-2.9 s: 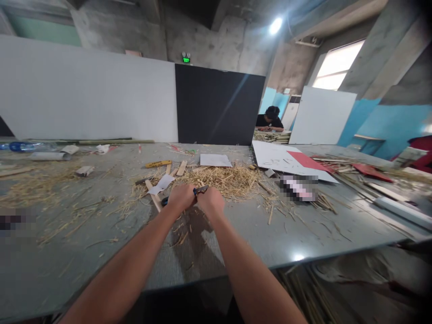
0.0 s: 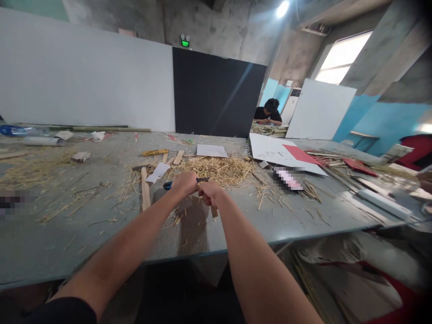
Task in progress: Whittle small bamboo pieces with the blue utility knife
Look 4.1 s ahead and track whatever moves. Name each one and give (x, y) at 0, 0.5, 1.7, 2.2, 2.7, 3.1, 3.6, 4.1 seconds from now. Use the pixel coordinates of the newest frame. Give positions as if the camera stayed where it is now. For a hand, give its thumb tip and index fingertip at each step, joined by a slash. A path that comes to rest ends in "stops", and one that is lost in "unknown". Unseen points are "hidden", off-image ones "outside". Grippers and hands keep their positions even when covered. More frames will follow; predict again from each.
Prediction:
blue utility knife: (188, 183) (176, 179) (195, 185) (195, 185) (194, 186) (194, 186) (194, 185) (193, 181)
small bamboo piece: (213, 208) hidden (210, 188) (207, 179) stops
left hand: (199, 187)/(193, 184) (186, 177)/(185, 176) (194, 186)/(194, 186) (196, 189)/(195, 188) (195, 188)/(195, 188) (195, 188)/(193, 189) (193, 186)/(191, 186) (194, 181)/(191, 184)

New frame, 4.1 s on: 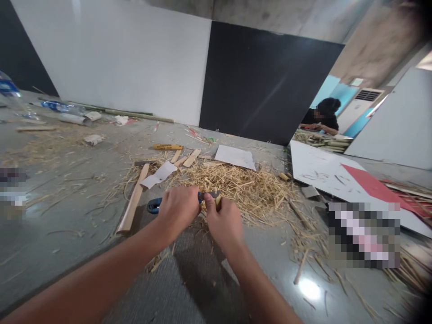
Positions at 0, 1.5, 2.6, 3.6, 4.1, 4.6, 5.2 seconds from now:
blue utility knife: (197, 198) (202, 207) (207, 202) (202, 199) (203, 193) (203, 203) (200, 202)
small bamboo piece: (215, 204) (224, 204) (223, 206) (219, 205) (225, 204) (224, 209) (218, 209)
left hand: (198, 198)/(194, 200) (207, 214)/(209, 208) (207, 208)/(204, 205) (200, 205)/(198, 202) (205, 197)/(199, 197) (206, 208)/(201, 208) (196, 209)/(197, 206)
right hand: (208, 195)/(213, 213) (211, 205)/(213, 213) (215, 198)/(215, 212) (205, 205)/(217, 213) (209, 200)/(214, 211) (211, 202)/(218, 214) (204, 206)/(215, 218)

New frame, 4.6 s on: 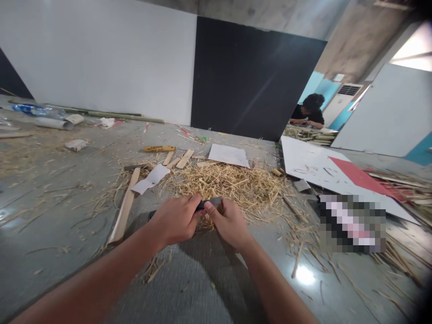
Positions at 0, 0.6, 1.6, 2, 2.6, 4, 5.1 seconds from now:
blue utility knife: (198, 206) (195, 205) (190, 189) (202, 204) (199, 207) (193, 191) (222, 186)
small bamboo piece: (220, 211) (214, 211) (217, 212) (220, 229) (217, 214) (225, 205) (227, 221)
left hand: (202, 211)/(197, 211) (191, 212)/(193, 209) (193, 193)/(186, 195) (197, 213)/(198, 212) (195, 214)/(196, 212) (199, 196)/(195, 188) (240, 194)/(228, 197)
right hand: (206, 204)/(215, 216) (200, 209)/(212, 220) (203, 202)/(215, 218) (200, 208)/(213, 220) (201, 213)/(213, 219) (225, 193)/(221, 207) (203, 223)/(203, 195)

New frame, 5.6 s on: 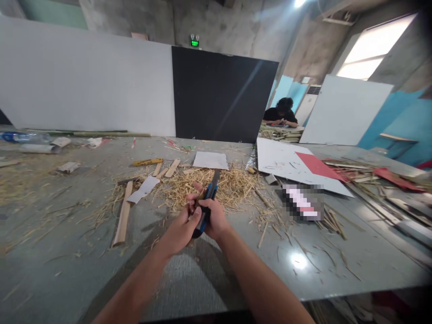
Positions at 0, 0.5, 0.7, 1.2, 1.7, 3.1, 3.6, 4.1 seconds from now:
blue utility knife: (209, 198) (208, 198) (201, 194) (196, 208) (194, 212) (216, 188) (190, 212) (191, 213)
small bamboo piece: (192, 206) (182, 204) (173, 199) (178, 200) (176, 211) (171, 200) (175, 215) (173, 213)
left hand: (200, 206)/(199, 201) (181, 209)/(181, 218) (182, 199)/(182, 205) (182, 202)/(188, 196) (187, 208)/(186, 211) (182, 196)/(175, 209) (191, 211)/(186, 217) (188, 207)/(183, 219)
right hand: (199, 202)/(196, 184) (198, 195)/(197, 188) (195, 195)/(196, 194) (193, 214)/(194, 209) (191, 218)/(196, 217) (214, 191)/(219, 194) (190, 218)/(193, 215) (191, 219)/(193, 215)

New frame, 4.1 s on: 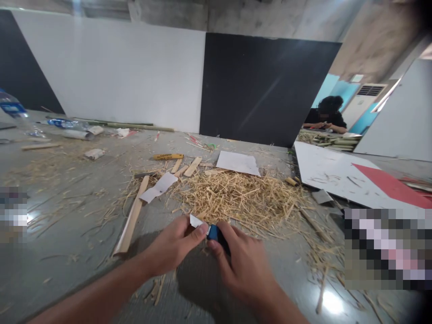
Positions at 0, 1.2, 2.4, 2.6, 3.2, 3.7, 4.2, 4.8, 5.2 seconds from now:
blue utility knife: (213, 232) (215, 227) (229, 209) (217, 216) (216, 223) (215, 226) (222, 221) (220, 221) (216, 229)
small bamboo piece: (190, 229) (191, 225) (192, 208) (193, 212) (191, 220) (190, 225) (194, 218) (192, 221) (191, 231)
left hand: (211, 226)/(202, 240) (206, 223)/(198, 238) (206, 205)/(194, 222) (211, 214)/(203, 214) (211, 222)/(202, 222) (211, 228)/(202, 226) (217, 223)/(202, 225) (212, 227)/(203, 224) (211, 232)/(205, 236)
right hand: (213, 243)/(215, 236) (215, 236)/(221, 232) (223, 214)/(231, 218) (213, 225)/(222, 221) (211, 233)/(220, 230) (212, 237)/(221, 232) (215, 232)/(228, 223) (213, 232)/(223, 224) (212, 241)/(220, 236)

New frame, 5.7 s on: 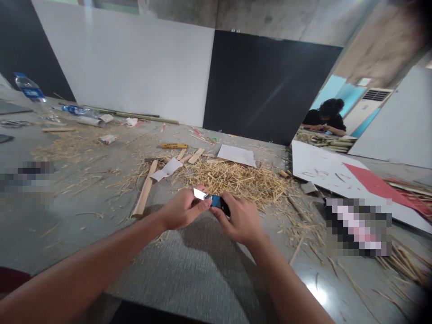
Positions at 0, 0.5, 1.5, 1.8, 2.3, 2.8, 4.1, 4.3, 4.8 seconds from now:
blue utility knife: (216, 201) (218, 198) (220, 193) (216, 195) (228, 187) (214, 199) (216, 194) (229, 186) (219, 196)
small bamboo piece: (196, 201) (195, 197) (197, 189) (194, 189) (189, 183) (193, 194) (194, 187) (192, 188) (196, 193)
left hand: (211, 201)/(200, 206) (210, 199)/(204, 195) (209, 192)/(197, 195) (208, 193)/(196, 195) (203, 184)/(193, 189) (208, 197)/(201, 193) (205, 189)/(189, 196) (203, 189)/(187, 196) (204, 194)/(197, 197)
right hand: (211, 208)/(221, 207) (213, 204)/(223, 204) (217, 199)/(228, 199) (213, 199)/(224, 202) (223, 192)/(231, 197) (210, 207)/(218, 204) (213, 200)/(225, 203) (226, 192)/(235, 198) (216, 203)/(227, 202)

